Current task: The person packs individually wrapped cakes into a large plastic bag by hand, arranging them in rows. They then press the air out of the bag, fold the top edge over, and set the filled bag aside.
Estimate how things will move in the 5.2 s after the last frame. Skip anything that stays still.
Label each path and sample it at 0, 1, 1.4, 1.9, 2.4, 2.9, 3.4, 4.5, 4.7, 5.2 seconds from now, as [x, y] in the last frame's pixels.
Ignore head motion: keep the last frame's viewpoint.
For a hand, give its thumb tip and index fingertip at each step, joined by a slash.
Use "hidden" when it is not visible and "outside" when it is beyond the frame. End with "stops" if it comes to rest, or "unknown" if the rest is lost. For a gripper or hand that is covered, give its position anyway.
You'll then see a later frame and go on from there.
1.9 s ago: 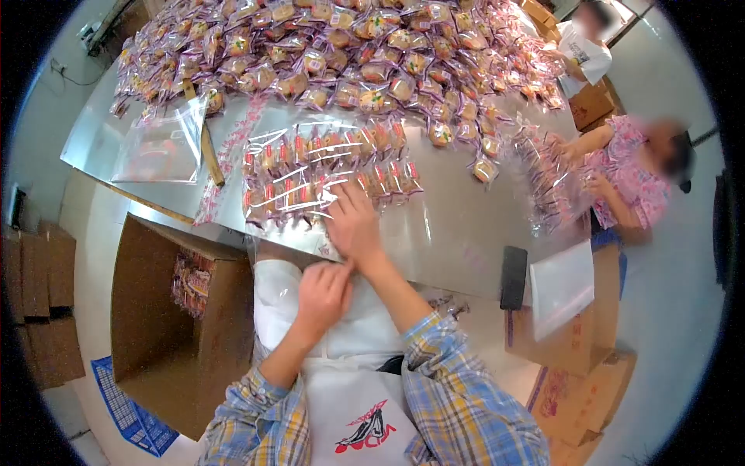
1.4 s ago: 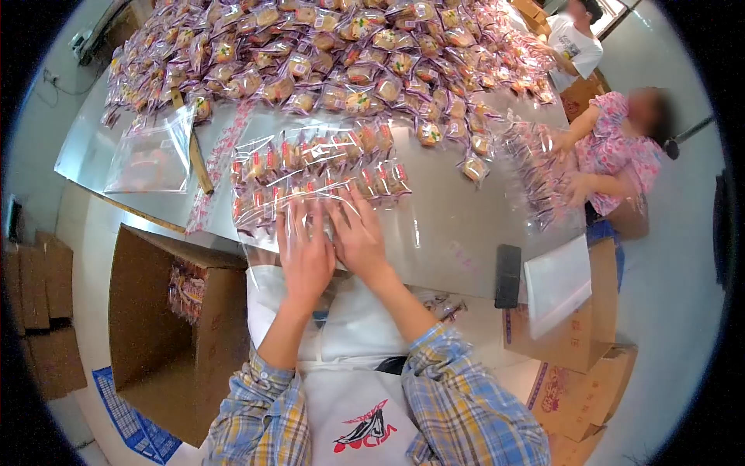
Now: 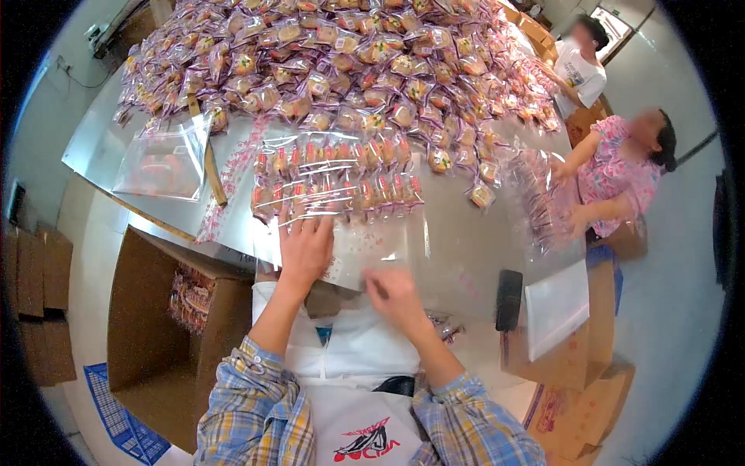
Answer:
large clear plastic bag with rows of cakes: [338, 200] [325, 208] [326, 206] [327, 208] [333, 209] [338, 208] [342, 203] [340, 216] stops
cake in purple-edged wrapper: hidden hidden hidden hidden hidden hidden hidden [342, 296] [327, 286] [327, 279]
left hand: [326, 229]/[327, 204] [325, 240]/[323, 226] [324, 244]/[325, 231] [329, 251]/[331, 245] [329, 247]/[330, 241] [339, 245]/[339, 236] [405, 285]/[397, 255] [286, 261]/[279, 254] [293, 262]/[278, 251] [323, 308]/[324, 305]
right hand: [368, 294]/[363, 274] [366, 116]/[387, 77] [348, 120]/[373, 94] [361, 118]/[374, 89] [367, 110]/[376, 83] [394, 55]/[387, 63] [442, 52]/[431, 59] [413, 314]/[372, 299] [362, 337]/[342, 290] [373, 339]/[338, 307]

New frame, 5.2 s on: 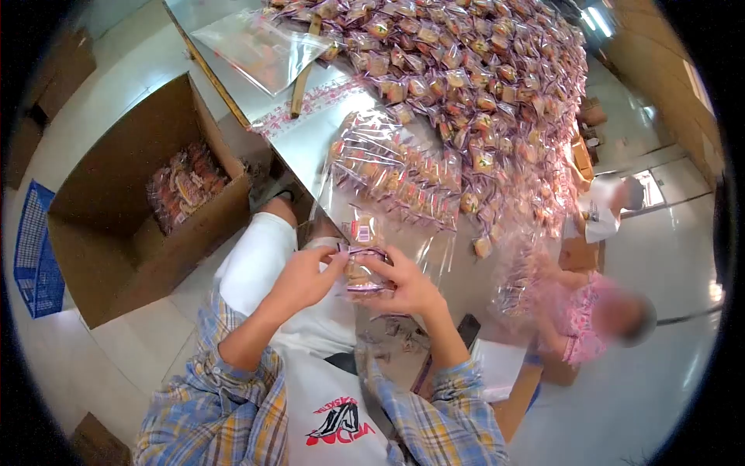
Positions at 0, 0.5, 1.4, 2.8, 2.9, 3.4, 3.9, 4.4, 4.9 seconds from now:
cake in purple-edged wrapper: [363, 231] [367, 233] [336, 207] [324, 195] stops
cake in purple-edged wrapper: hidden hidden [390, 236] [355, 207] [352, 205] [360, 202] [354, 200] stops
cake in purple-edged wrapper: hidden hidden hidden [396, 226] [396, 226] [396, 226] [401, 227] [380, 214] [370, 209]
left hand: [343, 253]/[338, 252] [368, 232]/[368, 237] [341, 223]/[339, 214] [318, 215]/[305, 186] [323, 212]/[310, 184] [320, 213]/[313, 196] [340, 215]/[314, 174] [341, 217]/[315, 177] [338, 220]/[311, 181]
right hand: [368, 303]/[359, 258] [376, 305]/[367, 263] [380, 247]/[396, 228] [330, 233]/[353, 199] [337, 229]/[355, 200] [339, 225]/[355, 204] [377, 239]/[393, 217] [362, 232]/[395, 206] [354, 234]/[366, 214]

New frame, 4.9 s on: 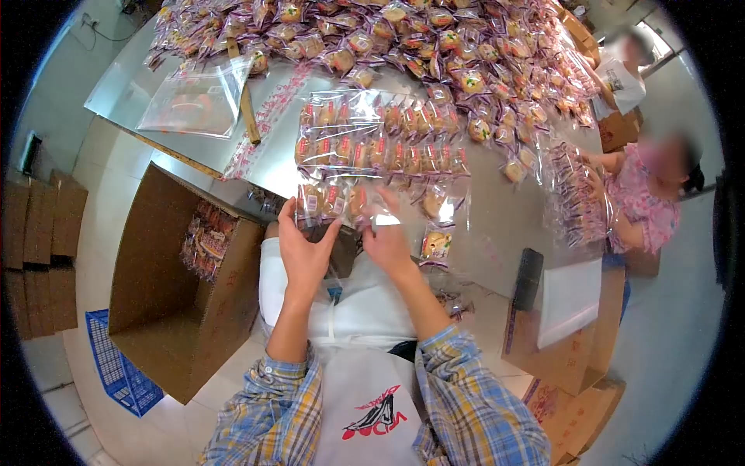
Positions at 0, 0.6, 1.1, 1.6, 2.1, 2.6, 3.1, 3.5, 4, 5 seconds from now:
cake in purple-edged wrapper: [436, 246] [436, 246] [431, 240] [396, 219] [380, 205] [381, 200] [375, 195] stops
cake in purple-edged wrapper: [436, 203] [436, 203] [436, 203] [436, 203] [436, 203] [436, 203] [434, 201] [418, 204] [416, 204] [404, 201]
left hand: [337, 222]/[294, 199] [357, 234]/[355, 208] [362, 226]/[358, 199] [359, 225]/[357, 203] [348, 228]/[357, 204] [353, 242]/[351, 222] [375, 224]/[377, 203] [368, 227]/[364, 207] [338, 227]/[303, 216] [389, 222]/[397, 206]
right hand: [364, 224]/[363, 201] [376, 234]/[370, 191] [423, 254]/[430, 226] [384, 229]/[404, 215] [372, 223]/[388, 192] [373, 219]/[392, 189] [422, 215]/[436, 184] [403, 217]/[432, 197] [405, 217]/[440, 198] [400, 224]/[407, 187]

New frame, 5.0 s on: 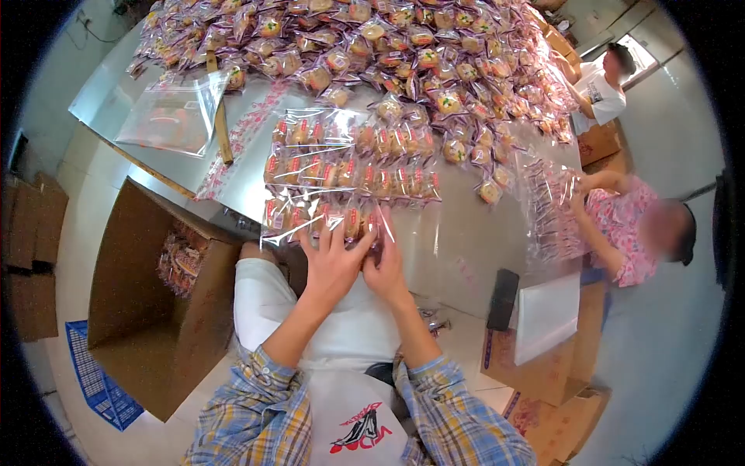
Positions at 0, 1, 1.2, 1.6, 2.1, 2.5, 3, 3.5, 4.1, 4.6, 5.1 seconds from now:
cake in purple-edged wrapper: [455, 150] [455, 150] [455, 145] [473, 165] [382, 290] [389, 241] [390, 254] [384, 239] [386, 226] stops
cake in purple-edged wrapper: [490, 191] [490, 191] [490, 191] [490, 191] [490, 191] [490, 191] [490, 191] [490, 191] [491, 192] [483, 244] [403, 268]
left hand: [360, 247]/[368, 231] [350, 238]/[359, 218] [347, 238]/[357, 219] [357, 245]/[361, 219] [358, 244]/[362, 217] [358, 244]/[359, 216] [363, 252]/[362, 219] [365, 247]/[377, 220] [370, 247]/[378, 219] [370, 251]/[375, 221] [380, 247]/[365, 210]
right hand: [371, 249]/[377, 213] [449, 176]/[459, 163] [448, 149]/[462, 130] [455, 166]/[479, 154] [362, 299]/[376, 279] [377, 248]/[406, 221] [381, 260]/[410, 234] [375, 253]/[392, 222] [496, 187]/[515, 175] [475, 250]/[482, 232] [399, 272]/[414, 256]

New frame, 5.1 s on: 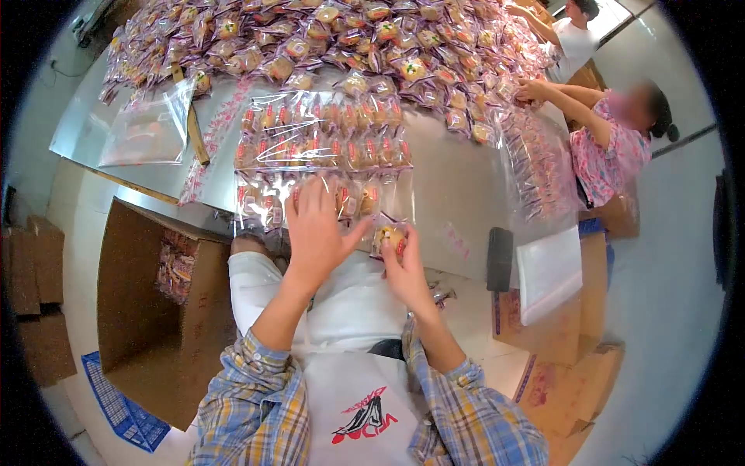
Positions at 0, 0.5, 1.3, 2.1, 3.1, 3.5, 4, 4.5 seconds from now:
cake in purple-edged wrapper: [390, 239] [378, 230] [375, 227] [379, 224] [383, 219] [374, 207] [367, 200] [362, 201]
left hand: [358, 218]/[336, 183] [339, 198]/[316, 173] [349, 181]/[317, 146] [359, 191]/[357, 156] [363, 214]/[356, 186] [355, 218]/[356, 189] [365, 216]/[364, 187] [368, 213]/[362, 187]
right hand: [383, 242]/[398, 224] [368, 235]/[386, 210] [370, 232]/[382, 202] [379, 228]/[390, 199] [379, 231]/[401, 215] [370, 218]/[386, 197] [364, 240]/[378, 203] [452, 137]/[470, 115]

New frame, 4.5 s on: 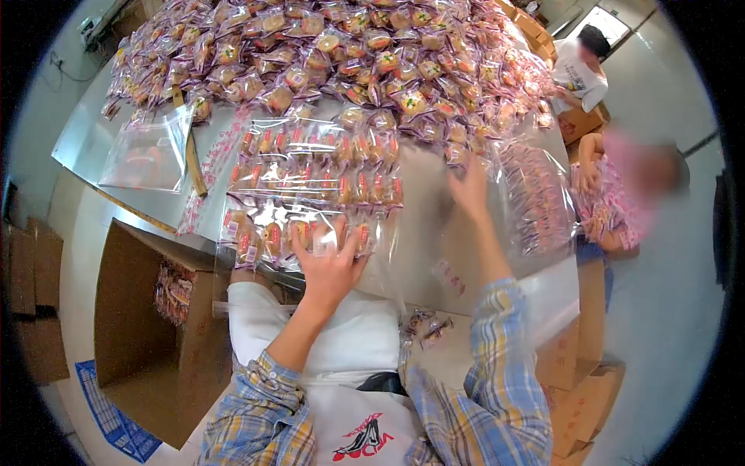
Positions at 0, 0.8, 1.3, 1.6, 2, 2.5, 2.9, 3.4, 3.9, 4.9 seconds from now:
large clear plastic bag with rows of cakes: [314, 192] [311, 198] [311, 198] [306, 204] stops
cake in purple-edged wrapper: [477, 167] [439, 205] [328, 363] [323, 362] [375, 309] [368, 275] [362, 282] [347, 327] [355, 299] [362, 264]
left hand: [365, 254]/[358, 230] [364, 257]/[357, 229] [363, 258]/[357, 227] [360, 258]/[356, 225] [359, 262]/[348, 233] [357, 268]/[344, 237] [352, 268]/[343, 237] [352, 268]/[354, 242] [350, 268]/[344, 241] [357, 280]/[353, 246]
right hand: [450, 173]/[469, 151] [432, 212]/[448, 192] [364, 321]/[366, 298] [317, 369]/[310, 343] [375, 321]/[389, 299] [373, 290]/[380, 275] [367, 299]/[369, 286] [350, 319]/[367, 298] [359, 281]/[353, 282] [364, 274]/[382, 254]

